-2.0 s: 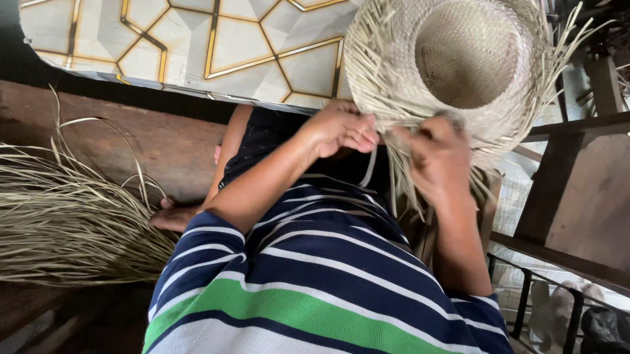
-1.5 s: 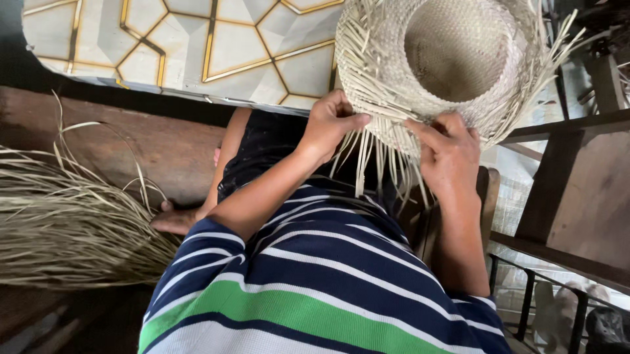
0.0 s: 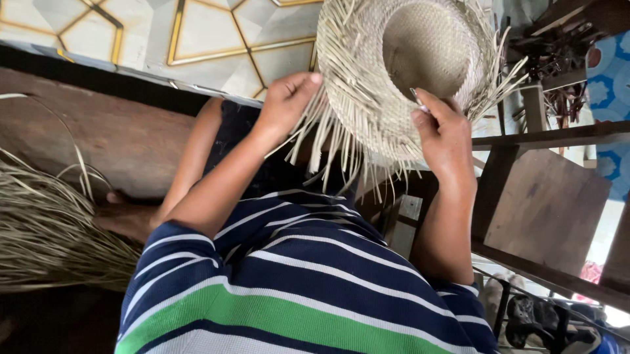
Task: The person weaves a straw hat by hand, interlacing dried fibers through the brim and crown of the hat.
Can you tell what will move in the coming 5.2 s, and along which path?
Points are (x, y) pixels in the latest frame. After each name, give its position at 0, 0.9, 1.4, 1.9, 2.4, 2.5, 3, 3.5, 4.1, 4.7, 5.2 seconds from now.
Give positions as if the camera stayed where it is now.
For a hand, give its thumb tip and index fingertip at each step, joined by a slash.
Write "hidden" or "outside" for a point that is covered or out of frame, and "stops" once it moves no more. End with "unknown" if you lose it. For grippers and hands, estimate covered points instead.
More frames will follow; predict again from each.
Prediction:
woven straw hat: (408, 67) (422, 56) (422, 56) (416, 64) (401, 57) (396, 58) (390, 63) stops
left hand: (318, 77)/(325, 91) (266, 18)/(272, 21) (301, 61)/(319, 68) (317, 66)/(328, 74) (324, 90)/(323, 91) (321, 90)/(323, 90) (322, 97)/(324, 98) (335, 115)/(329, 110) (329, 108)/(326, 103) (322, 92)/(322, 101) (327, 106)/(328, 108)

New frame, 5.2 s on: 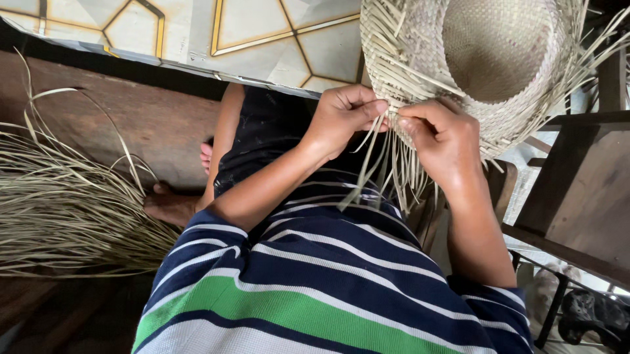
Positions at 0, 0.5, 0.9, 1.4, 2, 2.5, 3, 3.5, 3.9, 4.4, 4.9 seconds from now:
woven straw hat: (477, 63) (485, 55) (485, 58) (493, 65) (493, 63) (496, 63) (493, 64) (493, 61) (490, 62) (485, 57) (485, 56)
left hand: (385, 103)/(385, 104) (387, 87)/(388, 84) (388, 94)/(388, 91) (372, 90)/(380, 78) (376, 92)/(378, 85) (380, 94)/(381, 87) (384, 95)/(383, 86) (391, 108)/(383, 87) (395, 94)/(392, 95) (383, 82)/(380, 88) (391, 102)/(379, 102)
right hand: (402, 116)/(398, 113) (402, 100)/(391, 103) (406, 106)/(400, 112) (405, 93)/(401, 87) (405, 94)/(403, 86) (402, 96)/(400, 89) (402, 99)/(399, 93) (409, 108)/(404, 109) (424, 119)/(402, 113) (455, 125)/(433, 110) (483, 125)/(481, 122)

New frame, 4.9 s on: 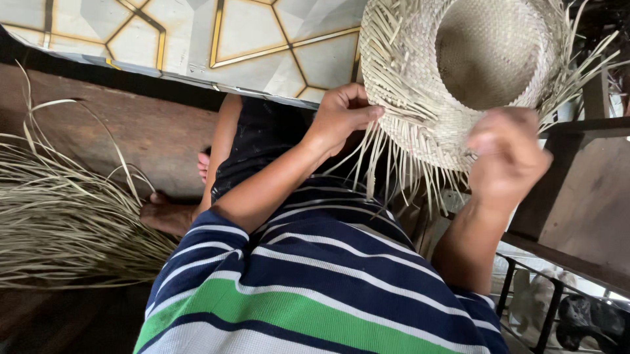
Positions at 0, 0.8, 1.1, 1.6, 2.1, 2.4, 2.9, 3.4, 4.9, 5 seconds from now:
woven straw hat: (469, 69) (469, 67) (463, 68) (465, 66) (457, 65) (460, 66) (456, 63) (454, 57) (447, 62) (447, 62)
slim purple weaving tool: hidden hidden hidden hidden hidden hidden hidden (390, 119) (399, 131) (400, 130)
left hand: (383, 112)/(371, 112) (379, 111)/(377, 103) (377, 106)/(377, 101) (374, 101)/(374, 99) (370, 105)/(371, 104) (372, 111)/(375, 107) (371, 105)/(369, 100) (381, 115)/(371, 105) (355, 93)/(353, 98) (352, 90)/(348, 98)
right hand: (469, 132)/(467, 130) (411, 122)/(393, 122) (405, 116)/(389, 114) (400, 122)/(388, 120) (388, 119)/(381, 116) (391, 120)/(381, 121) (387, 116)/(381, 113) (395, 118)/(392, 112) (427, 120)/(424, 116) (460, 112)/(461, 107)

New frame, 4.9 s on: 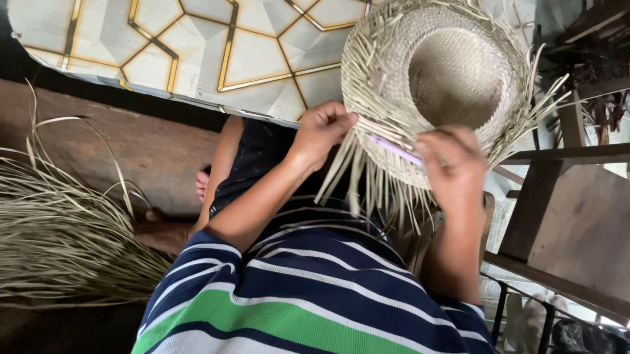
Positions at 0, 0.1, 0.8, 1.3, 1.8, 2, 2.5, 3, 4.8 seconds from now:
bundle of dried straw fibers: (63, 240) (63, 240) (63, 240) (63, 240) (63, 240) (63, 240) (42, 242) (30, 193) (62, 50)
left hand: (354, 115)/(352, 120) (352, 112)/(348, 120) (348, 118)/(351, 124) (358, 135)/(352, 131) (358, 137)/(352, 133) (353, 134)/(351, 127) (128, 242)/(79, 247) (176, 202)/(161, 210) (119, 51)/(72, 69)
right hand: (421, 142)/(419, 138) (451, 135)/(452, 131) (494, 168)/(484, 134) (491, 178)/(477, 142) (483, 191)/(468, 145) (480, 175)/(471, 144) (478, 202)/(481, 176) (495, 214)/(491, 189) (452, 218)/(444, 202)

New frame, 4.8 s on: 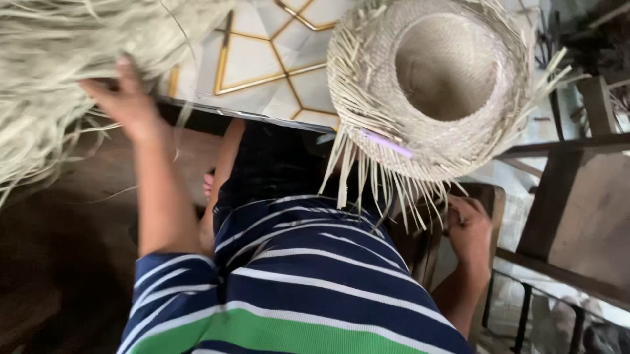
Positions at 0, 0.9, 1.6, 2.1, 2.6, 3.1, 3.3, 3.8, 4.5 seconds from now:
slim purple weaving tool: (388, 145) (364, 131) (369, 121) (372, 114) (373, 115) (367, 123) (366, 124) (374, 133) hidden
left hand: (122, 57)/(82, 77) (336, 109)/(340, 110) (348, 112)/(347, 116) (340, 130)/(344, 120) (341, 136)/(342, 132) (346, 123)/(345, 118) (348, 123)/(347, 116) (358, 130)/(353, 119) (367, 128)/(367, 125)
right hand: (456, 211)/(447, 195) (369, 139)/(362, 135) (368, 128)/(357, 123) (373, 115)/(370, 107) (373, 113)/(369, 107) (368, 121)/(364, 114) (362, 125)/(361, 117) (370, 130)/(370, 127) (390, 143)/(372, 136)

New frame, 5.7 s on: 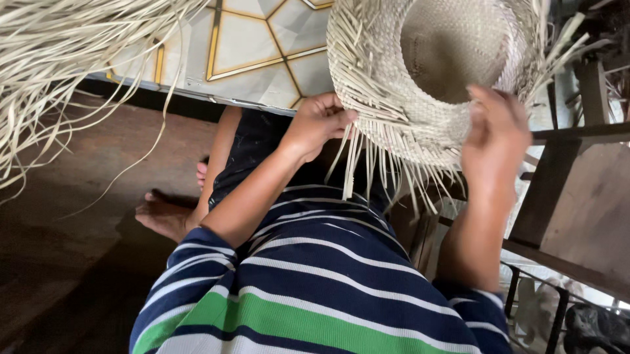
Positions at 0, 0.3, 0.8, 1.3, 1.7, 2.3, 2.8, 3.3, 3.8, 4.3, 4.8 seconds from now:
woven straw hat: (439, 67) (447, 78) (442, 73) (441, 77) (444, 78) (440, 80) (445, 86) (449, 88) (459, 87) stops
left hand: (357, 119)/(355, 111) (358, 109)/(351, 114) (355, 100)/(354, 101) (354, 104)/(354, 105) (357, 112)/(355, 108) (352, 102)/(353, 107) (359, 112)/(361, 114) (364, 119)/(363, 121) (342, 101)/(349, 86) (360, 115)/(363, 105) (336, 88)/(344, 92)
right hand: (481, 113)/(472, 93) (470, 122)/(455, 105) (383, 117)/(369, 119) (382, 121)/(367, 121) (377, 122)/(367, 126) (381, 121)/(368, 118) (376, 132)/(369, 128) (385, 138)/(381, 135) (377, 114)/(370, 105) (378, 111)/(370, 106) (378, 114)/(375, 107)

